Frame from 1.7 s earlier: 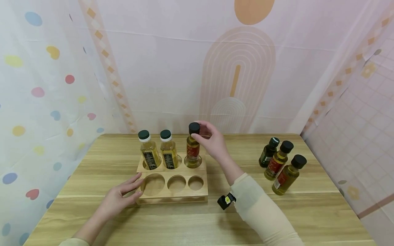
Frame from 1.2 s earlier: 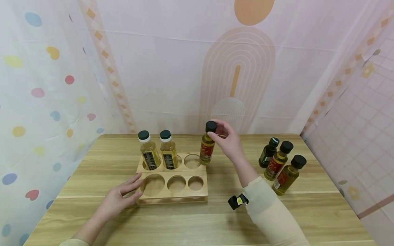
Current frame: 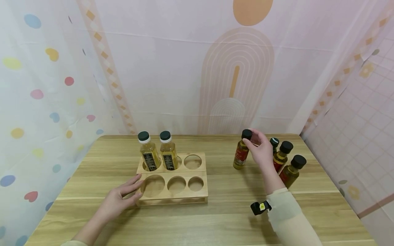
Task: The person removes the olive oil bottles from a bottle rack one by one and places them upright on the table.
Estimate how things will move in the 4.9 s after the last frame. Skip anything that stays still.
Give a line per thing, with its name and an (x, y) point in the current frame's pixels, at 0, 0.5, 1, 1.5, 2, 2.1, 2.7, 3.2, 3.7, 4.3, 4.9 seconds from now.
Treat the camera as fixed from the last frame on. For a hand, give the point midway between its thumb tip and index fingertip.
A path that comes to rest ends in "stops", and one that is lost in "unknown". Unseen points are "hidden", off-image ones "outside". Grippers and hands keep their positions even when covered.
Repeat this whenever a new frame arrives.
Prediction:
right hand: (236, 134) (241, 134) (242, 134) (244, 135) (245, 139) (245, 141) (242, 152) (223, 156) (195, 152) (170, 147) (162, 141)

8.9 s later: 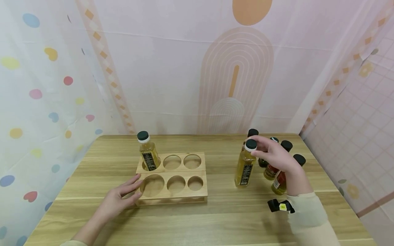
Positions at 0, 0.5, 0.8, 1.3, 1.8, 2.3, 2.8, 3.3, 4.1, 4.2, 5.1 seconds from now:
square olive oil bottle with green and white cap: (245, 165) (252, 165) stops
right hand: (238, 147) (245, 147) (247, 148) (249, 147) (249, 147) (247, 145) (235, 140) (210, 144) (174, 153) (171, 153) (143, 143)

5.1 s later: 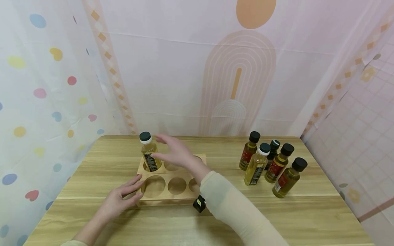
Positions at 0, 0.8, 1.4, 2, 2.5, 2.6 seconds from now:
right hand: (145, 144) (136, 139) (135, 140) (138, 140) (141, 131) (141, 131)

